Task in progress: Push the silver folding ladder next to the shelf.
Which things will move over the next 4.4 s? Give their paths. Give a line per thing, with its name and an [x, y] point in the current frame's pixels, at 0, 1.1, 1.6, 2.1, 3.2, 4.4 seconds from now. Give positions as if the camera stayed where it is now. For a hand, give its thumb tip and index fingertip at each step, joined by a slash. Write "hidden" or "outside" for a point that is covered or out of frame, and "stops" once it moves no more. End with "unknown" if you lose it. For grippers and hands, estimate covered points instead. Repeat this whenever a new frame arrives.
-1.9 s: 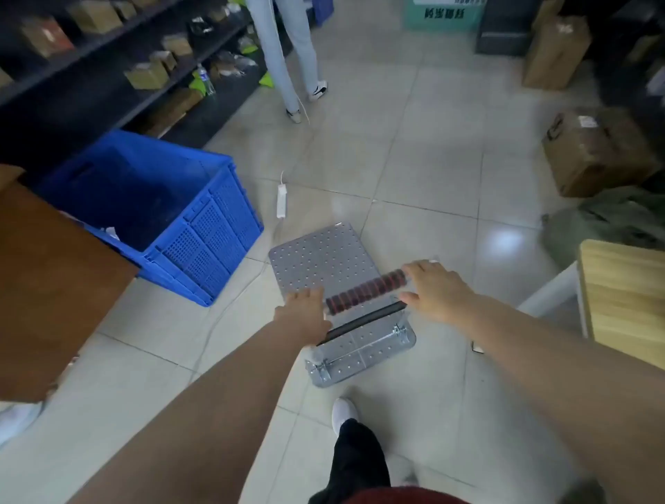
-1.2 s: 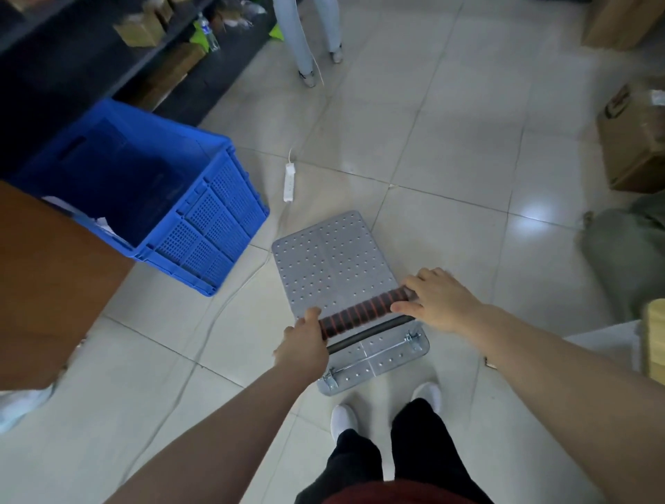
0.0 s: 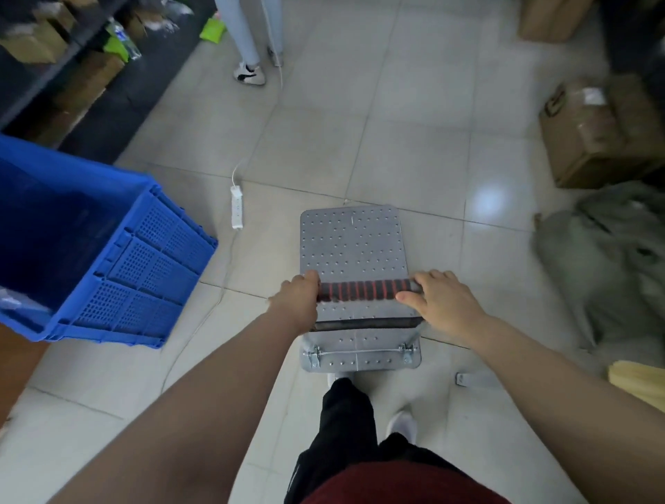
silver folding platform cart: [356, 286] [376, 185] [407, 139] [420, 102] outside outside
left hand: [304, 301]/[310, 287] [357, 195]/[354, 187] [381, 154]/[376, 147] [397, 100]/[395, 96] outside outside
right hand: [398, 292]/[413, 290] [414, 188]/[427, 189] [435, 143]/[442, 143] [447, 99]/[455, 103] outside outside

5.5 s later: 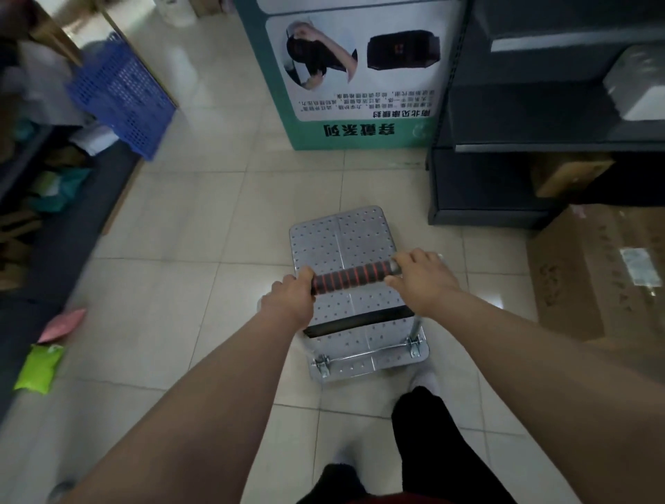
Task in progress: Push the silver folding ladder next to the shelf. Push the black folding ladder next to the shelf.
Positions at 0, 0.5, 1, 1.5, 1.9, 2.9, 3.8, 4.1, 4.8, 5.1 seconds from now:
silver folding platform cart: [354, 290] [351, 184] [323, 129] [330, 126] [338, 127] hidden hidden hidden hidden hidden
left hand: [310, 296]/[309, 281] [319, 206]/[315, 196] [312, 153]/[307, 147] [315, 149]/[307, 133] [302, 164]/[281, 153] outside unknown
right hand: [388, 273]/[395, 261] [384, 177]/[389, 171] [367, 125]/[368, 118] [368, 119]/[368, 114] [336, 135]/[321, 124] outside unknown

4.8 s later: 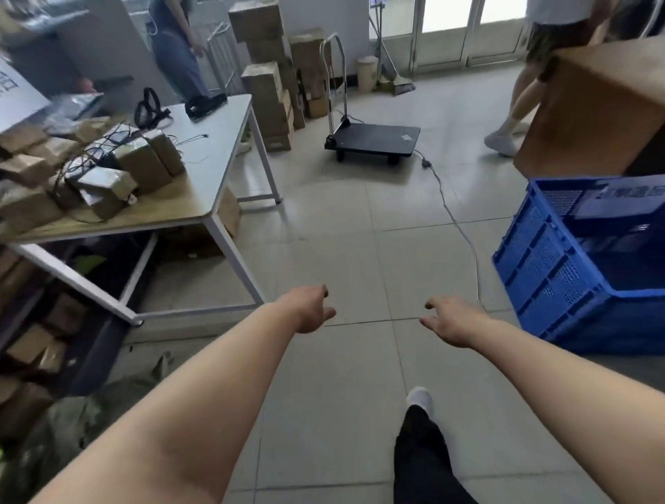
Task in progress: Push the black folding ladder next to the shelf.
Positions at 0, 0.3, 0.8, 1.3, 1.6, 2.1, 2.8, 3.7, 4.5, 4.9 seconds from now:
black folding platform cart: [372, 137] [372, 137] [372, 137] [372, 137] [372, 137] [372, 137] [372, 137] [370, 143] [371, 165] [372, 181]
left hand: [333, 308]/[322, 291] [347, 205]/[337, 199] [313, 129]/[308, 129] [309, 88]/[305, 89] [311, 71]/[307, 72] [307, 51]/[306, 52] [313, 32]/[315, 30] [326, 48]/[331, 50] [325, 60]/[329, 62] [333, 67]/[336, 70]
right hand: [420, 315]/[427, 303] [411, 200]/[415, 198] [360, 128]/[365, 130] [345, 88]/[351, 91] [343, 69]/[348, 73] [331, 52]/[336, 56] [324, 37]/[328, 42] [323, 50]/[327, 55] [320, 66]/[325, 71] [318, 72]/[326, 76]

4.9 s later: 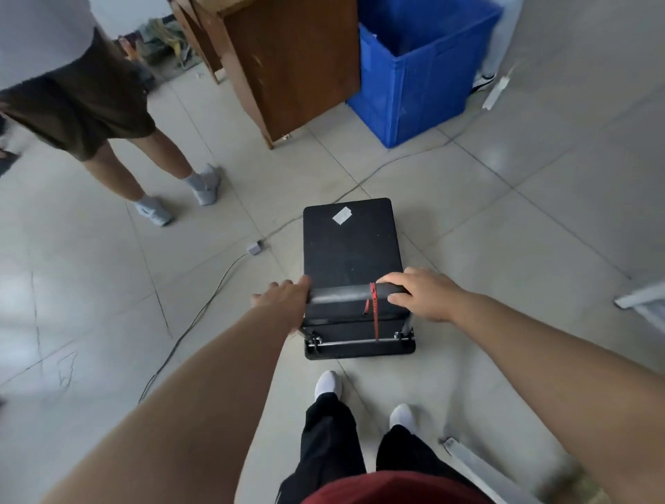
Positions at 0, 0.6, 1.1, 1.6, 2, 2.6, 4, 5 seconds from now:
black folding platform cart: [354, 276] [403, 242] [464, 217] [506, 181] [536, 136] [637, 99] outside outside
left hand: [290, 307]/[304, 291] [358, 239]/[376, 231] [423, 212]/[426, 205] [457, 179]/[459, 167] [497, 137]/[503, 125] [588, 107]/[644, 78] outside outside
right hand: [388, 291]/[377, 277] [439, 280]/[446, 279] [493, 251]/[496, 238] [535, 204]/[539, 195] [574, 164]/[577, 154] outside outside outside

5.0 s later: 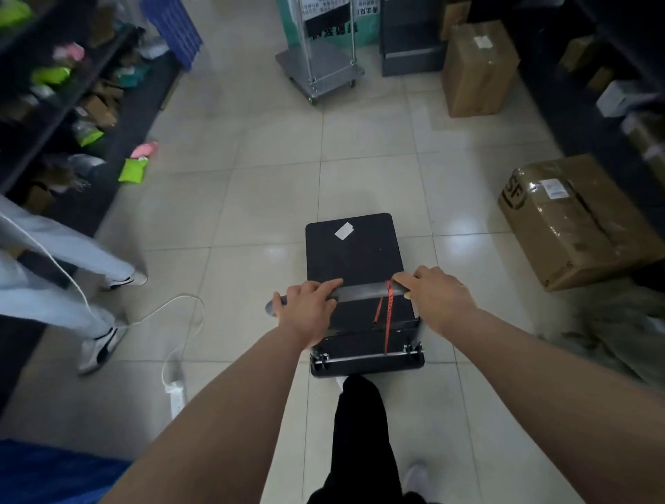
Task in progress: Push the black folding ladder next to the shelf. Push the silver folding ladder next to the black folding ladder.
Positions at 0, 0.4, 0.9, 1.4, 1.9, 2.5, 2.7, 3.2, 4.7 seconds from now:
black folding platform cart: [359, 291] [329, 196] [314, 128] [310, 80] [280, 46] [263, 16] [259, 8] outside [253, 96]
left hand: [328, 296]/[339, 279] [306, 198]/[315, 190] [286, 130]/[293, 125] [297, 82]/[301, 80] [268, 48]/[273, 48] [247, 18]/[250, 19] [247, 9]/[250, 10] outside outside
right hand: [419, 293]/[399, 274] [377, 196]/[363, 186] [340, 121]/[332, 116] [341, 68]/[334, 69] [312, 39]/[302, 39] [281, 12]/[275, 12] [279, 3]/[274, 5] outside outside

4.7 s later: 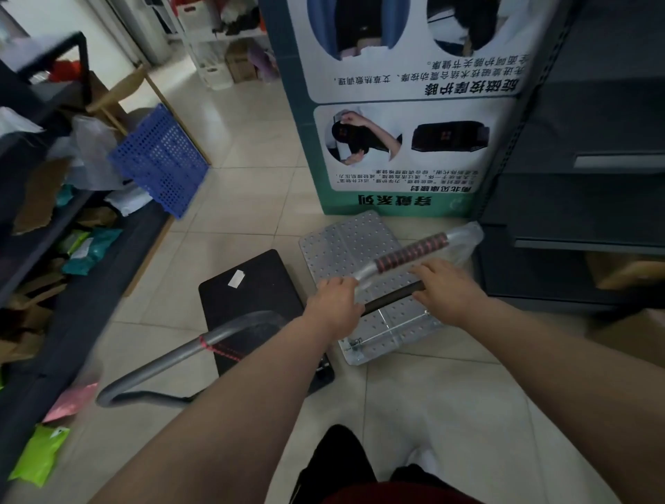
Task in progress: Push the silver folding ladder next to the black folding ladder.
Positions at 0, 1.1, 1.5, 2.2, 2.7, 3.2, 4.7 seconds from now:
silver folding platform cart: [372, 285] [372, 281] [393, 297] [429, 306] [420, 280] [424, 260] [423, 269]
left hand: [361, 302]/[354, 281] [382, 290]/[382, 277] [420, 311]/[421, 299] [419, 281]/[428, 276] [394, 232]/[404, 232] [411, 216]/[420, 215] [376, 321]/[365, 295]
right hand: [411, 290]/[412, 268] [445, 254]/[455, 249] [493, 276]/[497, 267] [513, 278]/[517, 274] [478, 236]/[484, 234] [491, 213]/[498, 207] [441, 326]/[442, 301]

